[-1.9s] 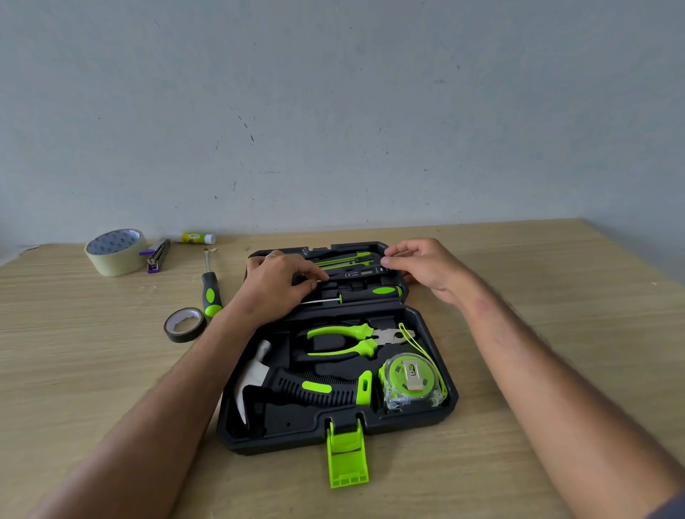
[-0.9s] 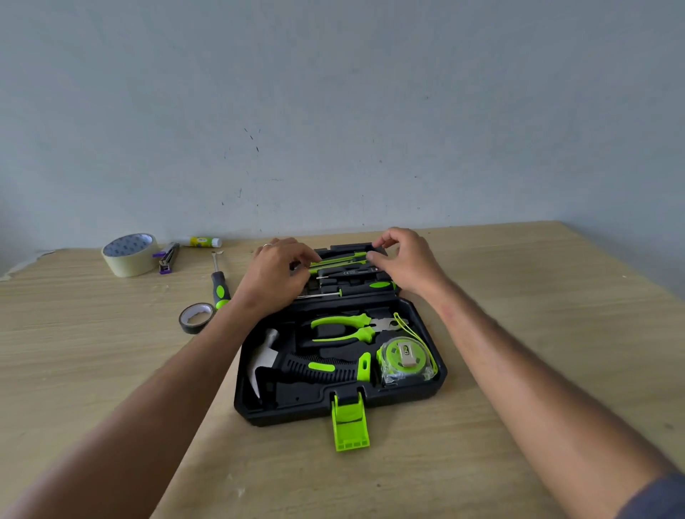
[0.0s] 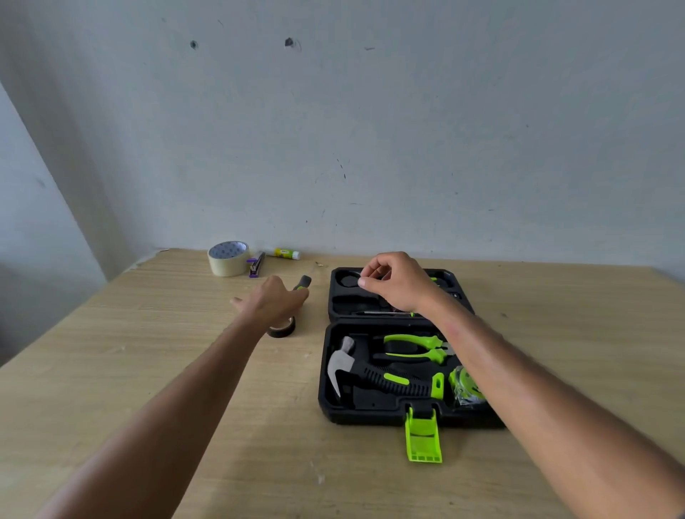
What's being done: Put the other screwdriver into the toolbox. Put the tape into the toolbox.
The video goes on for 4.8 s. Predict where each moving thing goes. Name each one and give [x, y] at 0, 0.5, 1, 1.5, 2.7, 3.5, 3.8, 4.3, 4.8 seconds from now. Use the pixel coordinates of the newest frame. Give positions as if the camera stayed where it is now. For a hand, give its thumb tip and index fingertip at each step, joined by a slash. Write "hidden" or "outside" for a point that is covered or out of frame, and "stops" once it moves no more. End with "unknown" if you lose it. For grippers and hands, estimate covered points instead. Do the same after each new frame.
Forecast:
screwdriver with black and green handle: [304, 282] [346, 258] [373, 295] [378, 304] [377, 305] [371, 305] stops
roll of black electrical tape: [280, 326] [280, 326] [280, 326] [280, 326] [280, 326] [280, 326] [280, 325] [329, 275] [349, 276]
left hand: [304, 284]/[283, 309] [316, 281]/[319, 274] [344, 297]/[350, 283] [350, 297]/[349, 287] [354, 303]/[340, 301] [334, 294]/[326, 284] [288, 340]/[286, 310] [333, 292]/[328, 266] [350, 286]/[350, 265]
right hand: [360, 281]/[364, 282] [383, 245]/[394, 226] [420, 297]/[415, 298] [427, 294]/[424, 293] [429, 309]/[442, 303] [417, 295]/[451, 271] [342, 292]/[360, 274] [344, 271]/[348, 275] [355, 277]/[362, 280]

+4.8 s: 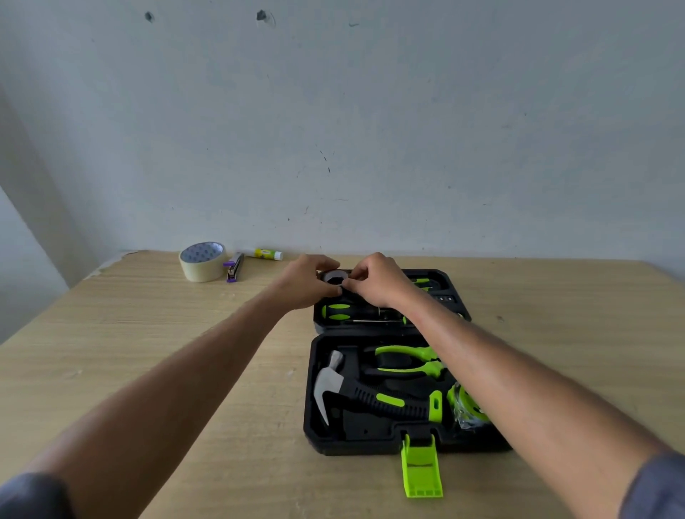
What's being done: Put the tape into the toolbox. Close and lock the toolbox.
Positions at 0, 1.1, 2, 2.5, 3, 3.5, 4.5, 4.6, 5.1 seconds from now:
black toolbox with green latch: [398, 358] [398, 358] [396, 350] [376, 287] [380, 322] [379, 324] [372, 299] stops
screwdriver with black and green handle: [361, 311] [361, 311] [361, 311] [354, 253] hidden hidden hidden hidden hidden
roll of black electrical tape: [336, 279] [337, 282] [336, 273] [324, 215] hidden hidden hidden hidden hidden
left hand: [337, 290]/[337, 267] [328, 298]/[335, 284] [337, 274]/[317, 284] [325, 214]/[308, 206] [310, 292]/[314, 263] [319, 346]/[315, 287] [347, 332]/[342, 277] stops
right hand: [343, 281]/[350, 283] [368, 293]/[342, 285] [427, 280]/[441, 283] [425, 202]/[432, 201] [438, 300]/[438, 276] [435, 342]/[432, 307] [398, 325]/[418, 317] [371, 339]/[402, 346] [360, 334]/[386, 329]

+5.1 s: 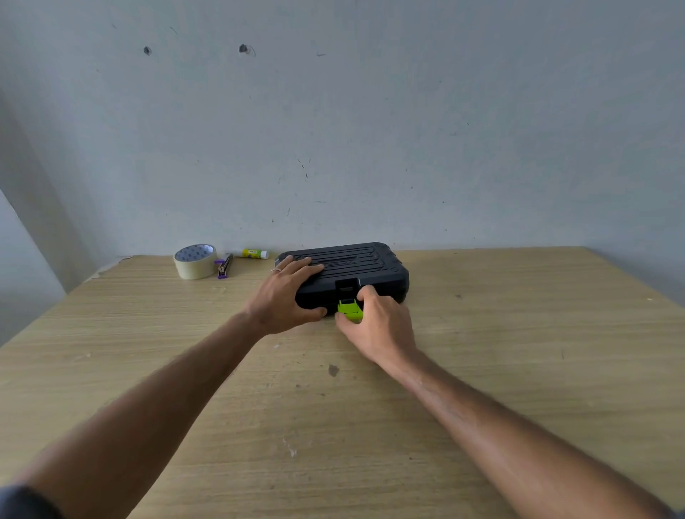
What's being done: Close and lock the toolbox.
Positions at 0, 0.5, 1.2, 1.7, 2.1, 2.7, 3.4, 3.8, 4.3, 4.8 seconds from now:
left hand: [325, 310]/[319, 265] [329, 310]/[319, 265] [343, 287]/[321, 268] [344, 288]/[322, 271] [343, 289]/[320, 272] [341, 289]/[320, 270] [346, 293]/[320, 273] [343, 294]/[321, 271] [344, 293]/[320, 271] [344, 285]/[321, 270]
right hand: [336, 309]/[358, 305] [344, 299]/[353, 292] [348, 319]/[358, 306] [351, 305]/[356, 303] [353, 306]/[357, 305] [350, 307]/[354, 299] [350, 310]/[358, 300] [356, 313]/[353, 272] [348, 311]/[349, 275] [350, 311]/[354, 294]

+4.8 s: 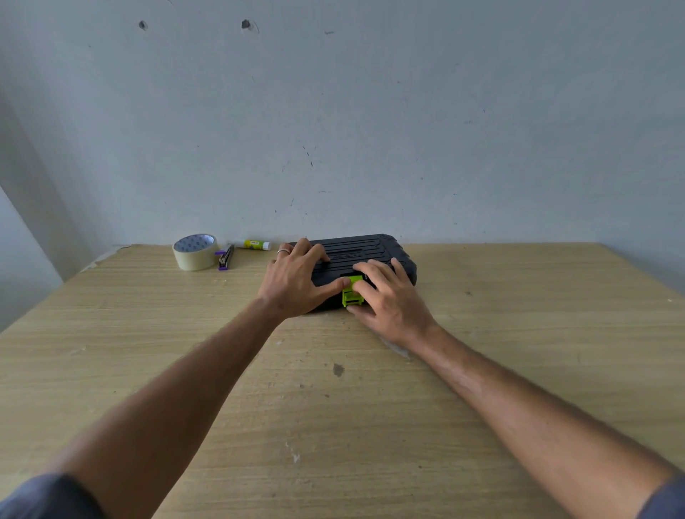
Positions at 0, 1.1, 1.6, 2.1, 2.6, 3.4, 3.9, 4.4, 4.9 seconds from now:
left hand: [350, 281]/[326, 264] [351, 298]/[331, 258] [358, 285]/[335, 262] [347, 296]/[334, 262] [349, 299]/[334, 264] [368, 291]/[333, 261] [360, 274]/[332, 265] [365, 281]/[333, 265] [352, 286]/[331, 265]
right hand: [355, 307]/[360, 290] [372, 302]/[378, 295] [380, 305]/[381, 301] [367, 307]/[371, 301] [368, 300]/[367, 299] [370, 299]/[374, 289] [363, 281]/[371, 280] [372, 283]/[388, 274] [359, 302]/[395, 240]

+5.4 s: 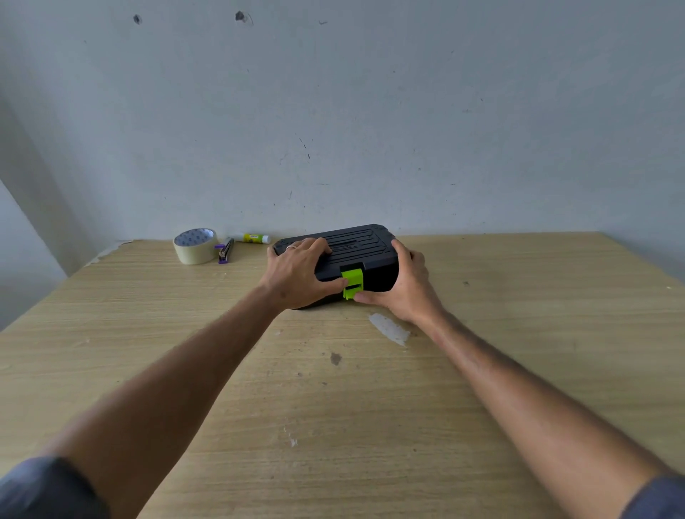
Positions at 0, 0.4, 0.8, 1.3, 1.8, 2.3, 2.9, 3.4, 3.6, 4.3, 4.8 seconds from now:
right hand: [353, 298]/[394, 240] [353, 294]/[392, 240] [352, 294]/[389, 238] [352, 297]/[388, 238] [348, 298]/[390, 246] [348, 301]/[390, 254] [353, 295]/[381, 242] stops

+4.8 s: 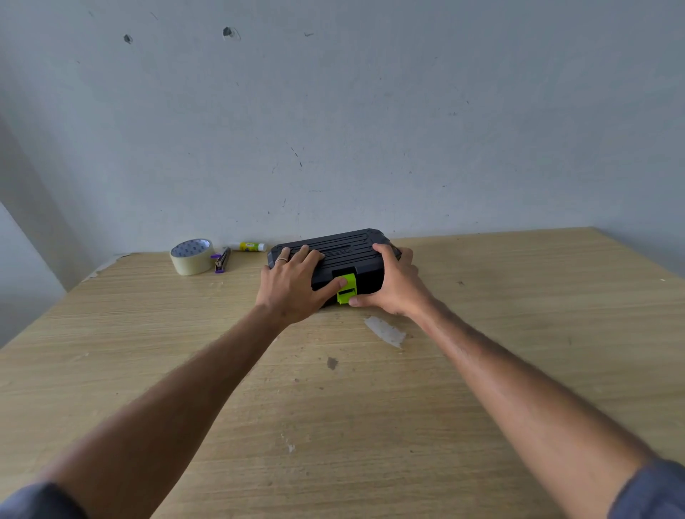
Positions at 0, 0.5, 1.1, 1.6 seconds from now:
left hand: [344, 278]/[319, 261] [345, 302]/[318, 259] [343, 300]/[317, 260] [331, 297]/[290, 256]

